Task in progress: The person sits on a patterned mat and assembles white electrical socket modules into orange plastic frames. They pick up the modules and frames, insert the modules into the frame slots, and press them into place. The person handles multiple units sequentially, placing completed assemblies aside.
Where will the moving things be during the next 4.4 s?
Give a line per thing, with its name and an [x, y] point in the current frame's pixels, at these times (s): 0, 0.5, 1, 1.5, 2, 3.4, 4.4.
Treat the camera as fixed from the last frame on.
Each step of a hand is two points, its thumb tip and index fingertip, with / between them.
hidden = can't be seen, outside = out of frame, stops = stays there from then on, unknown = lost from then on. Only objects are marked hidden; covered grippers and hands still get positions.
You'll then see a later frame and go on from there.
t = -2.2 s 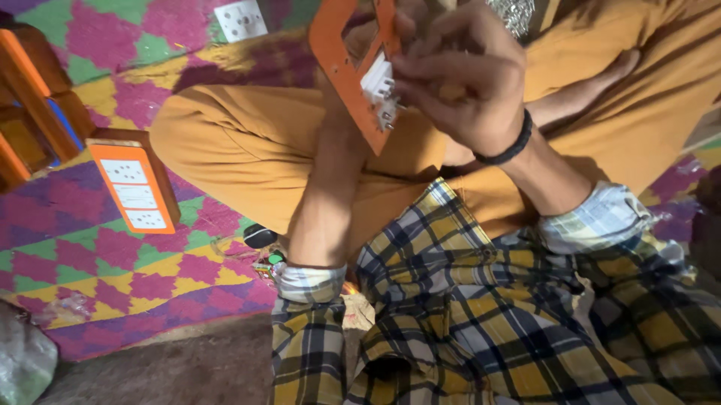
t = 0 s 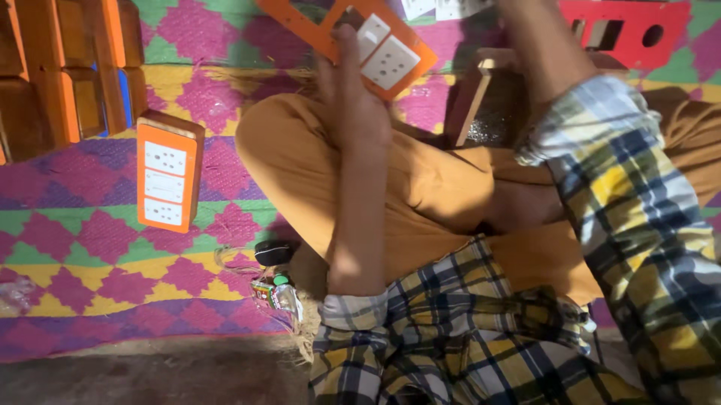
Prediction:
orange plastic faceplate frame: [347, 34] [363, 31] [429, 37] [490, 72] [494, 56] [513, 76] [505, 75]
white switch module: hidden hidden hidden [485, 67] [489, 45] [517, 75] [510, 69]
left hand: [339, 37]/[336, 19] [360, 40]/[346, 16] [421, 46]/[411, 17] [494, 78]/[491, 41] [485, 58]/[487, 38] [505, 68]/[505, 65] [487, 72]/[490, 54]

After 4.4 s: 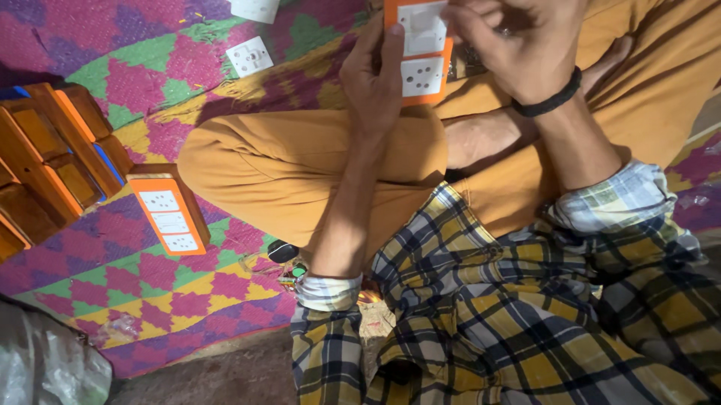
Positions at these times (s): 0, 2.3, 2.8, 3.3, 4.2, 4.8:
orange plastic faceplate frame: [419, 25] [411, 37] [364, 34] [365, 63] [377, 74] [365, 78]
white switch module: [421, 17] [409, 17] [388, 32] [366, 46] [386, 73] [379, 77]
left hand: [395, 31]/[396, 9] [371, 19]/[373, 5] [317, 22]/outside [335, 40]/[357, 32] [381, 55]/[412, 55] [364, 49]/[398, 36]
right hand: [458, 8]/[462, 8] [493, 25]/[494, 16] [431, 57]/[433, 56] [441, 48]/[447, 48] [424, 71]/[422, 68] [417, 74]/[426, 57]

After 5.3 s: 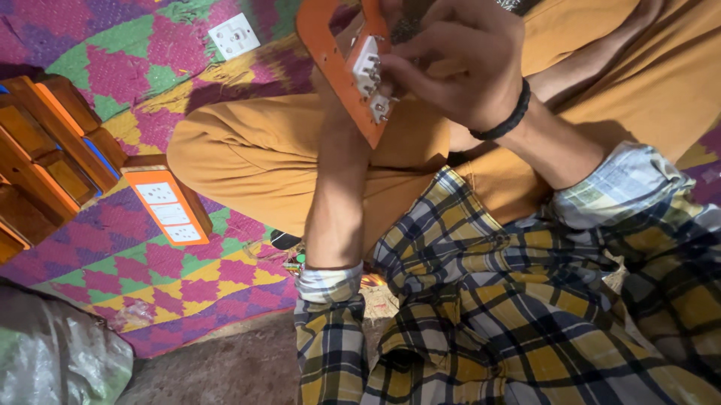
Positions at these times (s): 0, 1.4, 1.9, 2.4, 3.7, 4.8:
orange plastic faceplate frame: [349, 58] [277, 25] [308, 34] [356, 33] [388, 48] [378, 73]
white switch module: [366, 54] [284, 18] [317, 30] [359, 37] [391, 54] [380, 70]
white socket module: hidden outside outside outside [382, 8] [360, 29]
left hand: [333, 23]/outside [254, 41]/[251, 12] [276, 19]/outside [320, 26]/outside [352, 28]/outside [342, 60]/[344, 24]
right hand: [390, 64]/[406, 52] outside outside outside outside [422, 29]/[429, 17]

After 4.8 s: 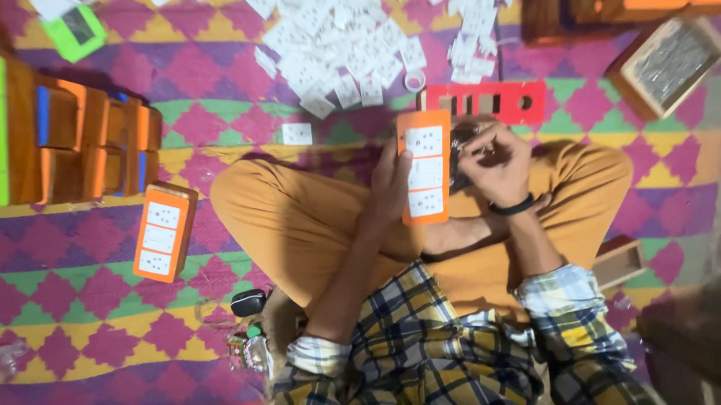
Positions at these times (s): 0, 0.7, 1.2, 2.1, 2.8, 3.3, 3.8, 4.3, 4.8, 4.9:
orange plastic faceplate frame: [424, 168] [450, 210] [439, 178] [430, 162] [407, 154] [441, 190] [459, 209] [457, 212] [448, 206] [447, 206]
white switch module: [426, 166] [434, 169] [440, 170] [431, 156] [408, 149] [441, 183] hidden hidden hidden hidden
white socket module: [424, 142] [450, 181] [437, 146] [427, 131] [399, 124] [445, 159] [466, 179] [460, 182] [449, 176] [447, 176]
left hand: [409, 152]/[412, 137] [437, 187]/[433, 163] [419, 164]/[428, 147] [410, 146]/[416, 127] [386, 142]/[389, 124] [428, 168]/[434, 149] [452, 198]/[452, 173] [450, 201]/[453, 180] [438, 191]/[434, 177] [437, 189]/[431, 178]
right hand: [462, 153]/[470, 148] [479, 170]/[468, 176] [480, 161]/[471, 151] [485, 155]/[480, 144] [465, 202]/[461, 195] [481, 203]/[480, 187] [471, 218]/[474, 209] [463, 218]/[462, 207] [451, 214]/[448, 196] [448, 211]/[447, 194]

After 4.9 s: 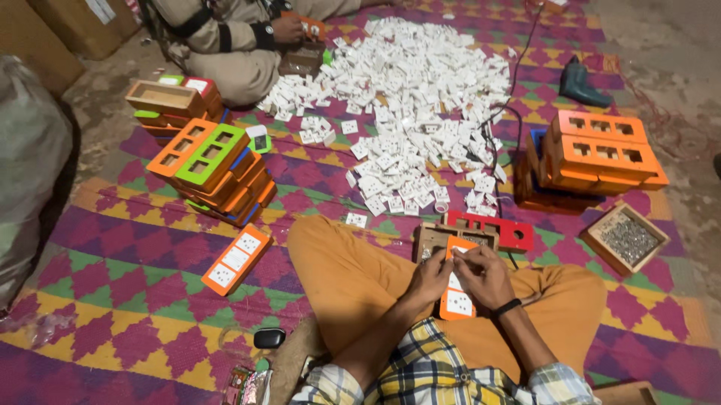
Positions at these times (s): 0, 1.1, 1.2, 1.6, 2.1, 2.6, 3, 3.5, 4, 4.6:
orange plastic faceplate frame: [458, 278] [454, 278] [454, 278] [445, 263] [418, 247] [410, 260] [410, 262] [412, 272] [418, 272] [412, 271]
white switch module: hidden hidden hidden hidden [417, 244] [411, 260] [410, 263] [414, 270] [419, 269] [412, 267]
white socket module: [460, 254] [453, 254] [454, 253] [444, 238] [411, 225] [415, 240] [415, 244] [419, 252] [427, 250] [420, 249]
left hand: [452, 260]/[448, 257] [447, 258]/[444, 255] [446, 257]/[443, 253] [439, 244]/[434, 229] [399, 227]/[406, 219] [410, 230]/[431, 229] [406, 231]/[437, 237] [419, 244]/[432, 252] [423, 243]/[440, 249] [414, 242]/[433, 251]
right hand: [459, 264]/[458, 255] [454, 260]/[455, 263] [452, 258]/[453, 263] [457, 243]/[456, 249] [443, 253]/[446, 254] [449, 239]/[446, 240] [436, 249]/[432, 248] [437, 254]/[435, 247] [438, 257]/[435, 246] [433, 260]/[437, 248]

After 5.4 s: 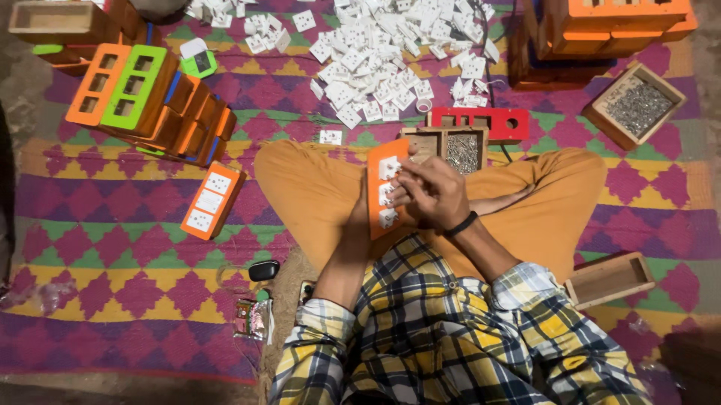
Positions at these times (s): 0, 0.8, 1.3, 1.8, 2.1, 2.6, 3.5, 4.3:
orange plastic faceplate frame: [388, 189] [385, 192] [384, 190] [407, 167] [403, 160] [414, 160] [415, 163] [402, 178]
white switch module: [386, 189] [384, 195] [383, 193] [406, 163] [406, 158] [419, 160] hidden hidden
white socket module: [389, 168] [388, 176] [386, 173] [393, 145] [393, 139] [414, 140] [415, 140] [400, 146]
left hand: [375, 153]/[410, 150] [373, 155]/[411, 153] [379, 157]/[410, 152] [401, 151]/[390, 144] [404, 149]/[388, 138] [422, 150]/[406, 133] [422, 152]/[410, 139] [390, 149]/[397, 158]
right hand: [403, 177]/[403, 158] [399, 180]/[409, 168] [405, 181]/[409, 178] [464, 167]/[471, 167] [472, 150]/[476, 149] [440, 148]/[447, 144] [428, 164]/[429, 145] [442, 173]/[442, 171]

